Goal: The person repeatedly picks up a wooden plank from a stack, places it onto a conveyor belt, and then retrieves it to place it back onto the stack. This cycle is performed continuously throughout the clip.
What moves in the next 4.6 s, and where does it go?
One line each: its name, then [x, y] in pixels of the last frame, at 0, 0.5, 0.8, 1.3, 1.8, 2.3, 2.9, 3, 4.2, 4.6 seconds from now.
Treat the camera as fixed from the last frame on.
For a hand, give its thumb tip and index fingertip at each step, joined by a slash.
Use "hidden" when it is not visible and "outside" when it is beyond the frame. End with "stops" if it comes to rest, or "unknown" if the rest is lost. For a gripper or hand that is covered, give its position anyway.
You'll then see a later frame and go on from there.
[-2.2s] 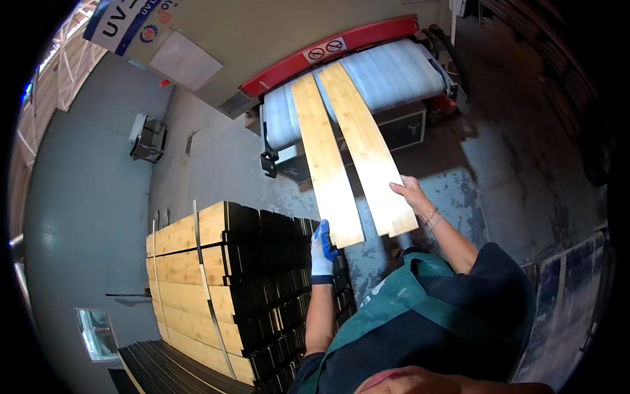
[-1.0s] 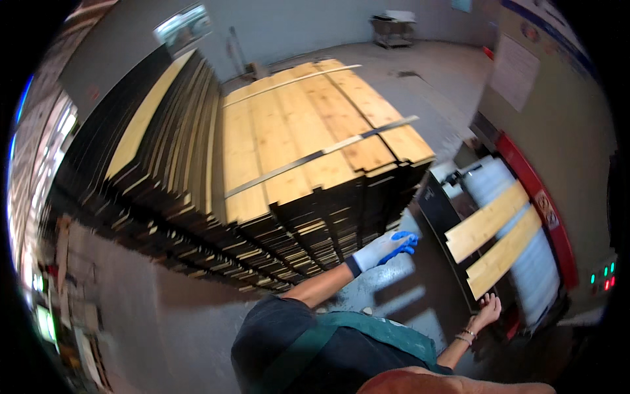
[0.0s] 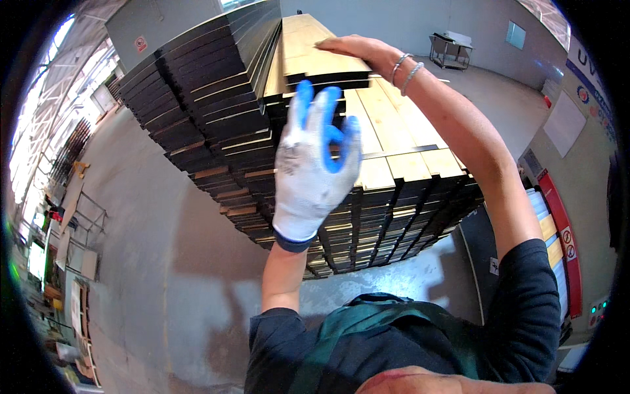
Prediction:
light wooden plank: [315, 49] [412, 105] [499, 183] [529, 281] [526, 295] [546, 305] [555, 304] [557, 301] [557, 277] [557, 277]
light wooden plank: [313, 61] [405, 113] [489, 184] [522, 273] [519, 288] [518, 285] [535, 278] [535, 277] [551, 252] [551, 252]
left hand: [352, 123]/[335, 92] [391, 174]/[408, 152] [471, 238]/[473, 236] [474, 289]/[476, 296] [451, 312]/[470, 302] [454, 301]/[468, 295] [491, 285]/[482, 288] [494, 285]/[485, 288] [469, 241]/[473, 243] [317, 144]/[289, 115]
right hand: [323, 43]/[331, 61] [455, 112]/[443, 127] [510, 233]/[504, 225] [499, 304]/[498, 303] [485, 316]/[481, 314] [498, 334]/[495, 330] [506, 331]/[504, 326] [508, 330]/[506, 325] [461, 306]/[457, 309] [437, 123]/[433, 142]

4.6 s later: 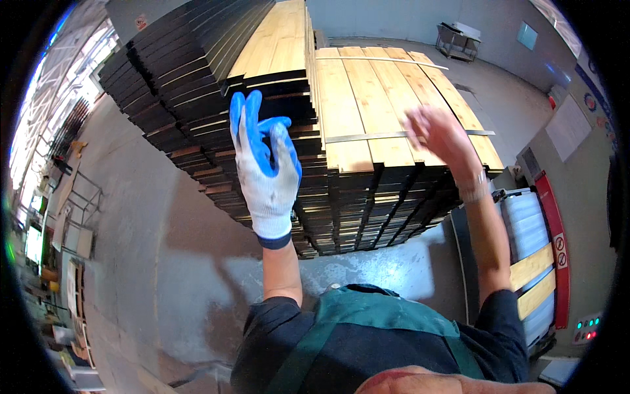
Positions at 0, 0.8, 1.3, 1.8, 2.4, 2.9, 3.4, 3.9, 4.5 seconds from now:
light wooden plank: [276, 41] [370, 70] [484, 200] [487, 279] [491, 288] [492, 294] [500, 282] [504, 283] [530, 268]
light wooden plank: hidden [372, 86] [473, 197] [490, 277] [493, 264] [503, 257] [508, 250] [509, 247] [536, 238]
left hand: [281, 123]/[256, 94] [344, 190]/[362, 167] [442, 242]/[451, 253] [441, 295]/[449, 290] [431, 272]/[445, 262] [438, 262]/[449, 252] [468, 244]/[464, 251] [474, 241]/[472, 247] [437, 215]/[444, 213]
right hand: [424, 109]/[418, 128] [385, 66]/[387, 80] [482, 248]/[483, 243] [472, 296]/[469, 300] [480, 310]/[478, 306] [477, 313]/[475, 307] [492, 298]/[490, 292] [500, 298]/[498, 292] [519, 269]/[519, 265]

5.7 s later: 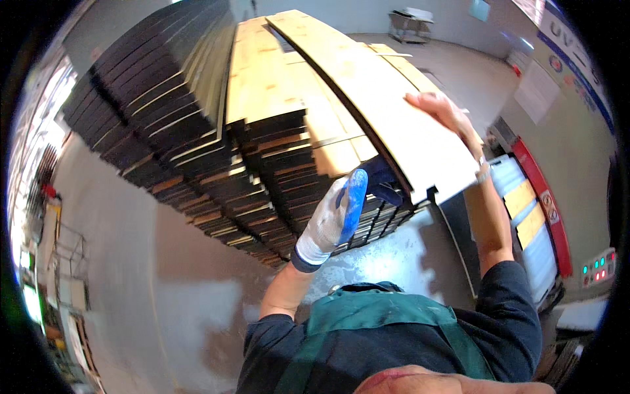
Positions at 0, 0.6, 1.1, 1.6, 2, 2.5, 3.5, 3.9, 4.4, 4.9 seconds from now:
light wooden plank: [372, 94] [505, 219] [508, 259] [533, 273] [536, 284] [548, 269] [541, 245] stops
light wooden plank: [362, 104] [543, 224] [530, 257] [530, 256] [536, 259] [533, 245] [530, 221] stops
light wooden plank: hidden hidden hidden hidden hidden [248, 71] [248, 71] [248, 71] [287, 71] [385, 126]
light wooden plank: hidden hidden hidden hidden hidden hidden hidden hidden [279, 85] [377, 131]
left hand: [365, 203]/[366, 176] [462, 261]/[471, 248] [437, 283]/[456, 269] [460, 270]/[453, 274] [463, 272]/[452, 273] [471, 257]/[463, 260] [474, 232]/[477, 240] [326, 170]/[307, 144] [312, 157]/[301, 126] [374, 213]/[370, 192]
right hand: [411, 97]/[399, 108] [492, 247]/[489, 245] [480, 281]/[477, 280] [492, 301]/[489, 295] [489, 310]/[486, 305] [501, 296]/[497, 292] [471, 302]/[465, 302] [441, 168]/[427, 174] [286, 65]/[296, 74] [418, 142]/[414, 145]

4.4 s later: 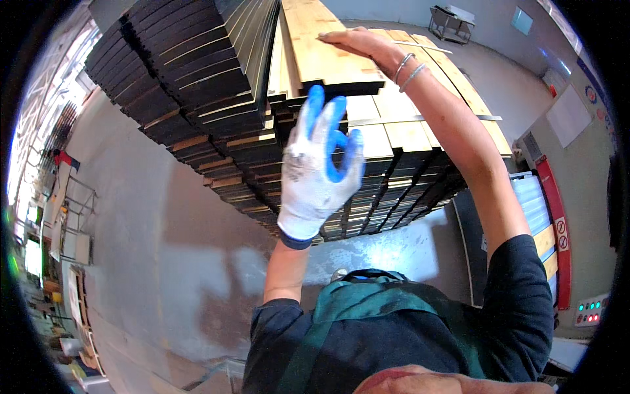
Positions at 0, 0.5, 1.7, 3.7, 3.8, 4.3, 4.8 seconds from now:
light wooden plank: [323, 44] [417, 115] [487, 251] [502, 253] [505, 253] [532, 249] [543, 237]
light wooden plank: [317, 55] [400, 124] [481, 241] [500, 220] [503, 219] [534, 212] [534, 212]
left hand: [344, 134]/[337, 100] [398, 202]/[397, 179] [452, 259]/[458, 255] [472, 208]/[476, 224] [475, 208]/[480, 222] [439, 190]/[443, 187] [316, 136]/[291, 106]
right hand: [324, 38]/[332, 49] [451, 137]/[445, 139] [481, 270]/[476, 267] [508, 279]/[502, 268] [508, 281]/[503, 272] [519, 236]/[516, 230] [353, 56]/[350, 74]

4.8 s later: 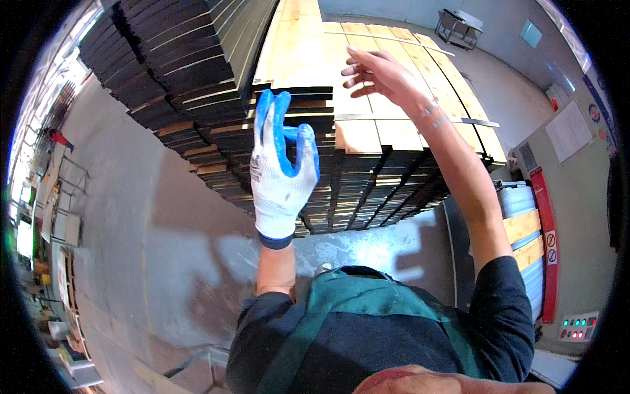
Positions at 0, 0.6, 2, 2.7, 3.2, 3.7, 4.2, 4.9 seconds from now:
light wooden plank: [298, 44] [353, 59] [509, 301] [521, 323] [532, 316] [538, 300] [535, 285] [535, 285]
light wooden plank: hidden [354, 63] [522, 298] [522, 295] [522, 284] [522, 272] [530, 258] [530, 258]
left hand: [302, 127]/[279, 95] [374, 174]/[384, 154] [432, 298]/[452, 290] [444, 283]/[453, 280] [449, 272]/[467, 270] [472, 265]/[470, 268] [467, 248]/[467, 259] [300, 147]/[292, 119]
right hand: [351, 49]/[346, 67] [375, 64]/[368, 72] [465, 304]/[461, 301] [467, 332]/[467, 325] [482, 324]/[480, 317] [489, 317]/[486, 310] [462, 320]/[458, 317] [360, 50]/[357, 69]

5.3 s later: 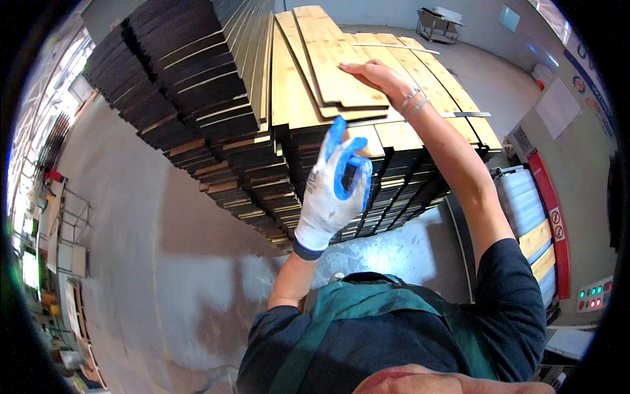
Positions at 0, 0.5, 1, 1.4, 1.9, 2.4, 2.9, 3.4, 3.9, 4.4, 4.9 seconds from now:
light wooden plank: [333, 61] [469, 151] [525, 255] [510, 267] [510, 275] [516, 261] [523, 256] [523, 251] [530, 242] [542, 233] [542, 233]
light wooden plank: [307, 75] [429, 151] [508, 237] [500, 245] [511, 238] [512, 229] [519, 225] [517, 221] [528, 212] stops
pair of light wooden planks: [283, 98] [283, 98] [283, 98] [283, 98] [283, 98] [283, 98] [283, 98] [283, 98] [283, 98] [283, 98] [330, 73]
left hand: [364, 162]/[363, 144] [425, 218]/[434, 202] [451, 273]/[467, 253] [455, 256]/[451, 261] [465, 236]/[455, 241] [466, 224]/[457, 227] [475, 221]/[469, 222] [481, 218]/[479, 223] [458, 215]/[460, 219] [321, 165]/[305, 140] [364, 168]/[363, 148]
right hand: [350, 68]/[355, 78] [466, 196]/[458, 193] [490, 268]/[488, 272] [479, 288]/[472, 289] [475, 302]/[469, 302] [480, 284]/[475, 284] [494, 278]/[488, 276] [500, 280]/[495, 276] [511, 266]/[509, 264] [402, 114]/[391, 122] [348, 85]/[351, 99]

